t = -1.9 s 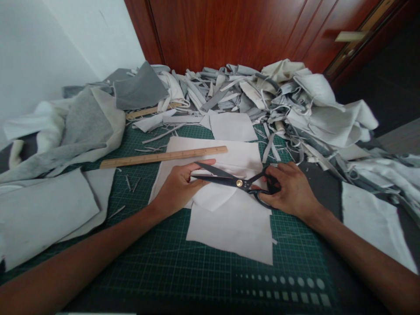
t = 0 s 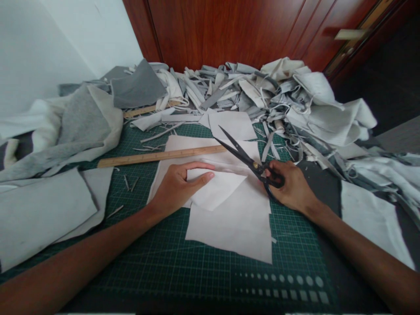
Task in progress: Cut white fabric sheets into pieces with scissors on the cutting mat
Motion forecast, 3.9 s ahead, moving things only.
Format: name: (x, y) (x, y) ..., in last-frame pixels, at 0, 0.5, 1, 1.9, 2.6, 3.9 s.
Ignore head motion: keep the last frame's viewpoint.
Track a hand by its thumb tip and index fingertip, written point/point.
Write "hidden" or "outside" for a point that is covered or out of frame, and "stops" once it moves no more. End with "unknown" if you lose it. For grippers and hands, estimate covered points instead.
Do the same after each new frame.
black tailor scissors: (255, 165) (239, 183) stops
left hand: (213, 175)/(215, 170) (210, 181)/(219, 172) (216, 184)/(219, 166) (216, 183)/(214, 154) (216, 184)/(215, 156) (217, 184)/(217, 160)
right hand: (263, 180)/(270, 181) (256, 188)/(266, 184) stops

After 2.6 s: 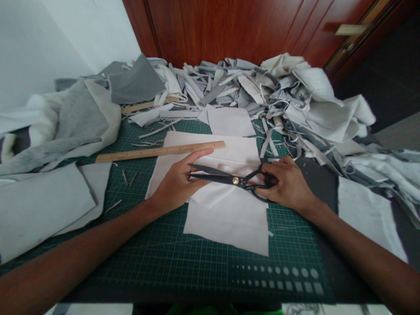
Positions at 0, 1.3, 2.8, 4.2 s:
black tailor scissors: (236, 180) (236, 180) (297, 140) (314, 140)
left hand: (214, 179)/(213, 152) (215, 179)/(215, 155) (212, 169)/(209, 176) (210, 167)/(208, 175)
right hand: (254, 184)/(266, 183) (253, 181)/(269, 185) (297, 137)/(295, 142) (309, 146)/(300, 146)

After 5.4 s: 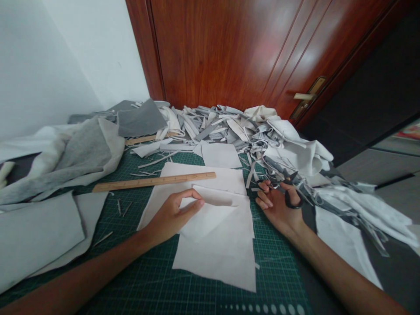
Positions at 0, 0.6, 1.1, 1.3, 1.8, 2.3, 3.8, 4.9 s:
black tailor scissors: (285, 181) (284, 168) (289, 181) (285, 181) (277, 170) (282, 176) (260, 165) (288, 181)
right hand: (280, 184)/(273, 185) (279, 178)/(271, 197) (280, 182)/(271, 186) (276, 184)/(268, 188) (276, 173)/(274, 190) (279, 179)/(270, 184) (266, 183)/(263, 205) (285, 183)/(276, 186)

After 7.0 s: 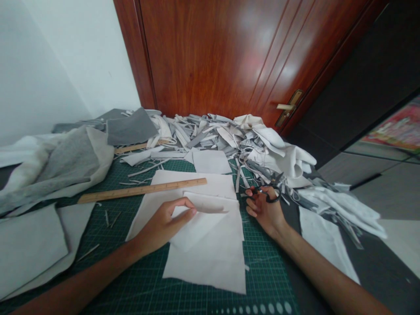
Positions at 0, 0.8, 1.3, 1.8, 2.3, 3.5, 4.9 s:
black tailor scissors: (272, 184) (272, 183) (270, 179) (259, 171) (285, 180) (309, 172) (336, 270)
small off-white fabric piece: (194, 226) (194, 226) (194, 226) (194, 226) (193, 227) (194, 225) (106, 178)
large white fabric sheet: (289, 159) (289, 159) (289, 159) (289, 159) (289, 159) (290, 157) (212, 187)
left hand: (197, 208)/(194, 216) (197, 208)/(195, 216) (197, 208)/(195, 215) (196, 208)/(194, 216) (196, 208)/(195, 215) (195, 209)/(194, 216) (182, 156)/(195, 148)
right hand: (259, 187)/(255, 190) (258, 189)/(255, 191) (258, 183)/(257, 188) (247, 190)/(246, 199) (281, 192)/(270, 199) (285, 188)/(288, 198) outside

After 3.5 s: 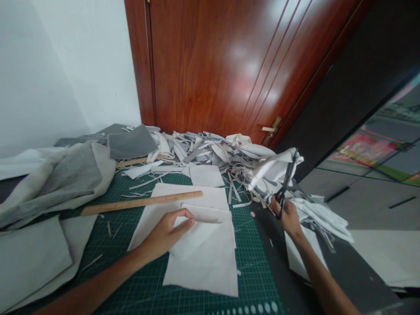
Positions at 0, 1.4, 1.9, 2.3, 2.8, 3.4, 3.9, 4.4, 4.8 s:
black tailor scissors: (285, 186) (293, 251) (268, 220) (267, 214) (267, 218) (273, 220) stops
small off-white fabric piece: (191, 236) (114, 189) stops
large white fabric sheet: (272, 173) (209, 197) (211, 123) (168, 227) (134, 245) (141, 180) (214, 239) (205, 259) (202, 260)
wooden ruler: (144, 202) (144, 202) (144, 202) (144, 202) (144, 202) (144, 202) (144, 202) (144, 202) (135, 196)
left hand: (195, 218)/(193, 225) (189, 173)/(197, 165) (256, 70)/(241, 61) (115, 281)/(153, 261) outside (93, 152)/(104, 145) (129, 273)/(159, 269) outside/(127, 304) (148, 207)/(155, 198)
right hand: (270, 199)/(273, 208) outside/(301, 313) (284, 243)/(287, 238) (282, 233)/(285, 225) (271, 226)/(272, 221) (227, 174)/(226, 172) (289, 260)/(287, 268) (291, 287)/(279, 289) (298, 286)/(284, 284)

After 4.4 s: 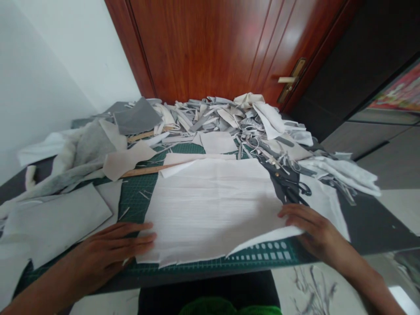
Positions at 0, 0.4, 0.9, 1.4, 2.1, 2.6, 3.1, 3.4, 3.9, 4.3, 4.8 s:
large white fabric sheet: (215, 210) (212, 211) (213, 205) (214, 197) (215, 186) (218, 186) stops
wooden ruler: (159, 169) (148, 164) (130, 156) (190, 211) (194, 213) (196, 218) (196, 217) (205, 216) (230, 208) (225, 208) (197, 215)
left hand: (134, 255)/(155, 239) (156, 170)/(163, 164) (136, 161)/(138, 151) (174, 218)/(197, 206) (190, 214)/(205, 207) (193, 218)/(205, 212) (194, 219)/(207, 212) (208, 219)/(222, 215) (246, 212)/(259, 214) (230, 214)/(247, 217) (165, 217)/(177, 218)
right hand: (297, 230)/(284, 231) (304, 227)/(289, 226) (266, 188)/(269, 177) (270, 169)/(265, 163) (261, 167)/(255, 164) (249, 223)/(242, 212) (266, 221)/(259, 209) (292, 224)/(287, 219) (298, 231)/(292, 226) (287, 228)/(281, 217) (254, 227)/(242, 212)

